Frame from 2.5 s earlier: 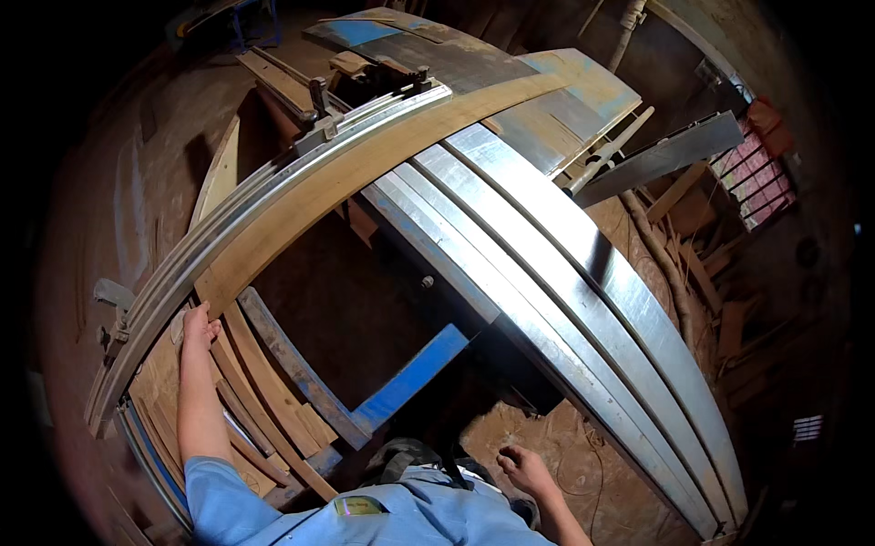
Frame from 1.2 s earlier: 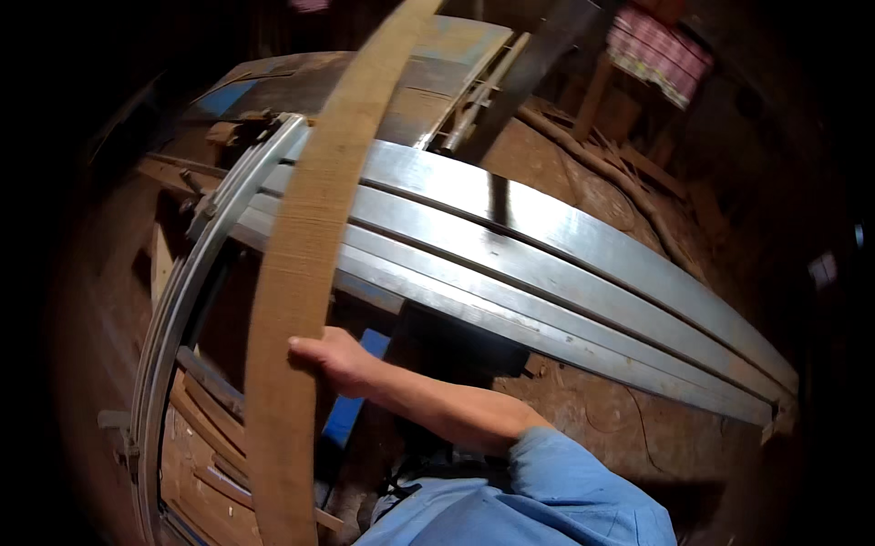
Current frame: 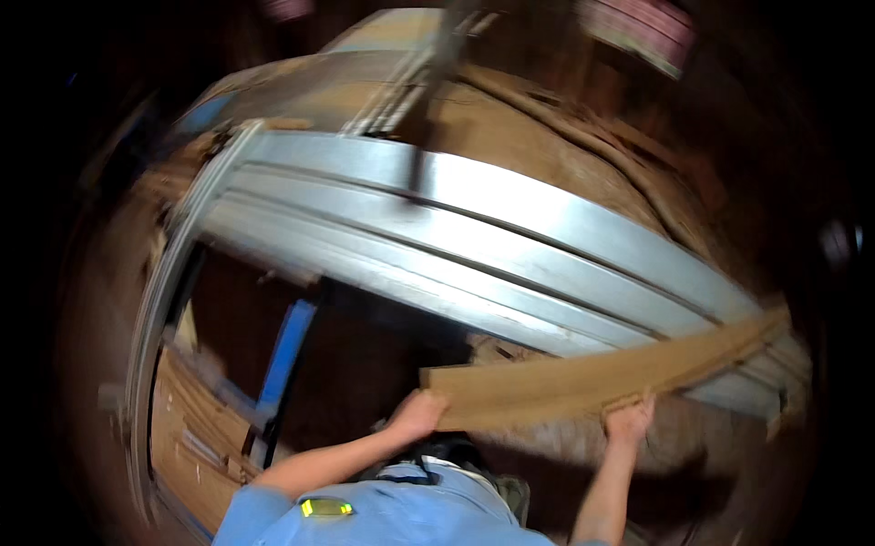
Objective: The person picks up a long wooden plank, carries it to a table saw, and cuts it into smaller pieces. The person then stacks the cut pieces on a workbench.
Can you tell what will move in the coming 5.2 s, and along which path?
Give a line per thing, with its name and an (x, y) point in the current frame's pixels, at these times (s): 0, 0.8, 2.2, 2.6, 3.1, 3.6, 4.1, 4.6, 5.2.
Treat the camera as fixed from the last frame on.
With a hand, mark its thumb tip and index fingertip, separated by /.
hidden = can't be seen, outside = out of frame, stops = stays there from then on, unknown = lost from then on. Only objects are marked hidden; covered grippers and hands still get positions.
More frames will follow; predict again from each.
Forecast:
left hand: (444, 407)/(437, 410) outside outside outside outside (172, 541)/(172, 537) (175, 506)/(177, 508) (138, 466)/(140, 465) (124, 442)/(124, 444)
right hand: (649, 386)/(636, 375) (418, 501)/(427, 494) outside outside outside/(196, 545) (175, 531)/(176, 525) (129, 486)/(129, 480) (138, 447)/(142, 445) (123, 385)/(127, 388)

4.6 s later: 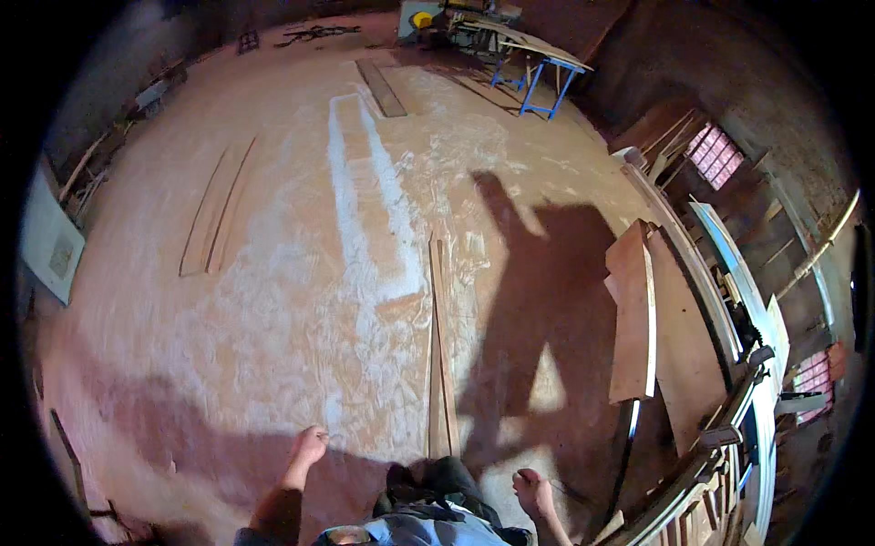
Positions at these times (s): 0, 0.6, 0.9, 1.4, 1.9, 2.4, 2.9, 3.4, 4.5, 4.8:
long narrow pale plank: (550, 55) (550, 55) (550, 55) (550, 55) (550, 55) (550, 55) (550, 55) (550, 55) (512, 41) (510, 46)
left hand: (327, 436)/(324, 430) (288, 348)/(283, 350) (306, 319)/(302, 317) (300, 210)/(295, 212) (326, 169)/(324, 170) (354, 132)/(351, 132) (416, 78)/(416, 80) (440, 58)/(440, 62) (468, 41)/(471, 39) (465, 43)/(471, 41)
right hand: (514, 478)/(517, 476) (482, 333)/(477, 340) (468, 287)/(463, 295) (445, 228)/(443, 238) (455, 154)/(454, 164) (447, 128)/(445, 134) (458, 109)/(456, 112) (483, 86)/(481, 90) (501, 83)/(499, 87) (501, 74)/(499, 78)

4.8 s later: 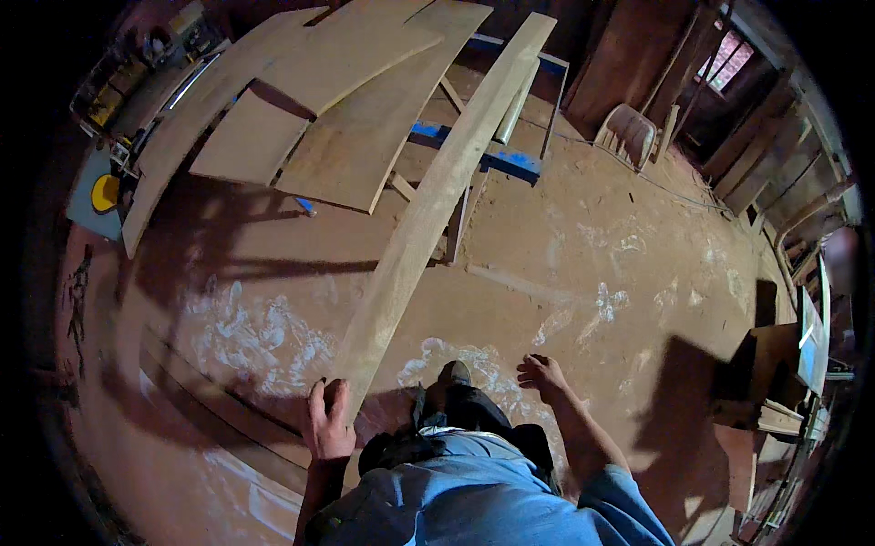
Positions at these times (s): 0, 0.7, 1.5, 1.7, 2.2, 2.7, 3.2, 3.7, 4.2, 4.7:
long narrow pale plank: (444, 184) (462, 179) (475, 156) (469, 164) (517, 228) (661, 403) outside outside outside outside
left hand: (342, 411)/(341, 383) (368, 429)/(353, 408) (343, 449)/(327, 440) (332, 451)/(318, 444) (349, 445)/(336, 428) (441, 457)/(449, 436) outside/(595, 540) outside outside outside
right hand: (527, 355)/(521, 359) (422, 284)/(426, 264) (447, 218)/(437, 223) (450, 189)/(434, 206) (494, 299)/(451, 277) (625, 498)/(631, 476) outside outside outside outside

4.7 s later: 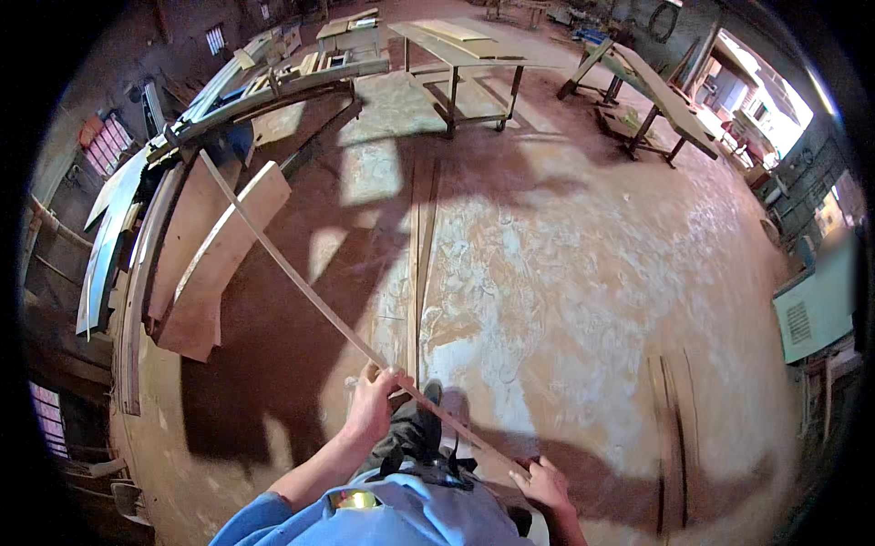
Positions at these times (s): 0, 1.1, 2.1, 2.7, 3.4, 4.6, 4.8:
long narrow pale plank: (372, 355) (466, 102) (440, 59) (438, 51) (438, 44) (428, 36) (431, 37)
left hand: (393, 364)/(394, 363) (472, 101)/(474, 103) (437, 57)/(438, 59) (436, 52)/(437, 53) (434, 44)/(435, 45) (424, 35)/(427, 37) (426, 34)/(432, 39)
right hand: (511, 474)/(523, 466) (552, 167)/(562, 175) (491, 82)/(500, 86) (470, 66)/(477, 59) (461, 53)/(467, 50) (473, 42)/(470, 47) (472, 42)/(467, 46)

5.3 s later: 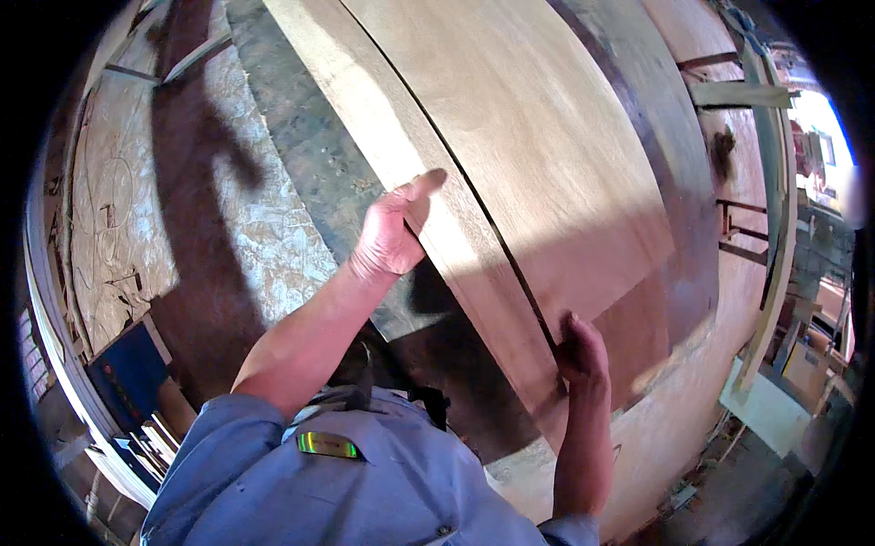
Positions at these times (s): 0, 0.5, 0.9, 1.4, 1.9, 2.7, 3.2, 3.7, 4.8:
long narrow pale plank: (454, 239) (453, 244) (454, 245) (453, 246) (437, 203) (439, 201) (438, 230) (446, 239) (436, 206)
wide light wooden panel: (533, 130) (527, 141) (528, 156) (529, 151) (494, 99) (495, 91) (495, 127) (494, 111) (483, 96)
left hand: (423, 179)/(446, 173) (422, 180)/(438, 173) (412, 173)/(424, 168) (411, 174)/(421, 164) (428, 190)/(440, 181) (409, 186)/(443, 170) (399, 159)/(414, 152) (398, 152)/(414, 143) (410, 161)/(428, 151)
right hand: (577, 318)/(566, 314) (564, 317)/(552, 322) (560, 316)/(550, 324) (559, 315)/(549, 323) (560, 314)/(555, 326) (558, 313)/(550, 313) (545, 303)/(543, 316) (541, 312)/(534, 297) (539, 319)/(537, 303)

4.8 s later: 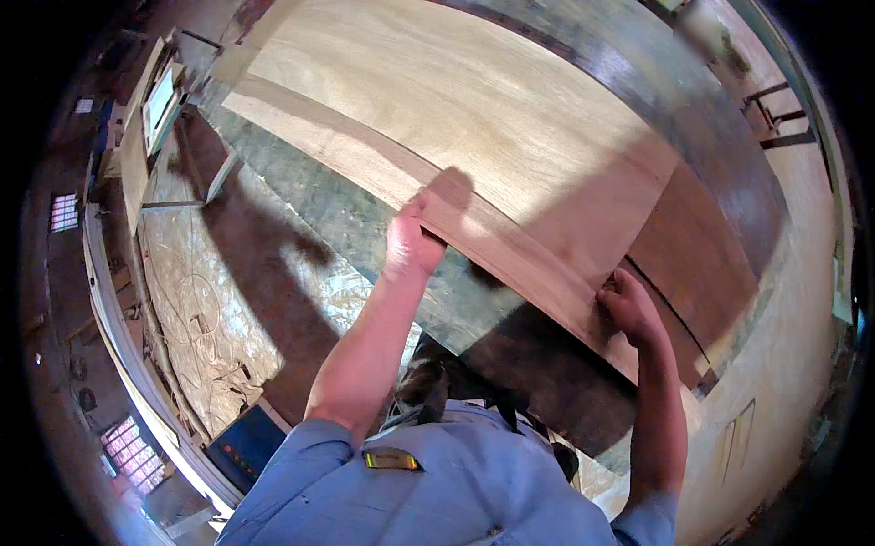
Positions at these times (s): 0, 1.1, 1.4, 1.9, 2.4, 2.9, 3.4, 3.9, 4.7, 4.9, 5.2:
long narrow pale plank: (465, 225) (462, 249) (461, 231) (465, 230) (499, 265) (498, 263) (500, 264) (487, 255) (475, 251) (495, 256) (515, 273)
left hand: (423, 196)/(438, 181) (386, 210)/(397, 218) (416, 218)/(427, 217) (437, 215)/(452, 215) (418, 206)/(420, 225) (419, 205)/(418, 222) (409, 207)/(417, 225) (414, 214)/(425, 232) (421, 237)/(427, 249) (426, 259)/(427, 267) (440, 258)/(439, 261)
right hand: (603, 295)/(598, 279) (593, 318)/(593, 314) (607, 324)/(607, 321) (605, 315)/(603, 314) (595, 308)/(595, 305) (594, 308)/(597, 304) (592, 306)/(596, 305) (596, 306)/(600, 303) (591, 307)/(598, 303) (588, 307)/(596, 300) (589, 335)/(610, 312)

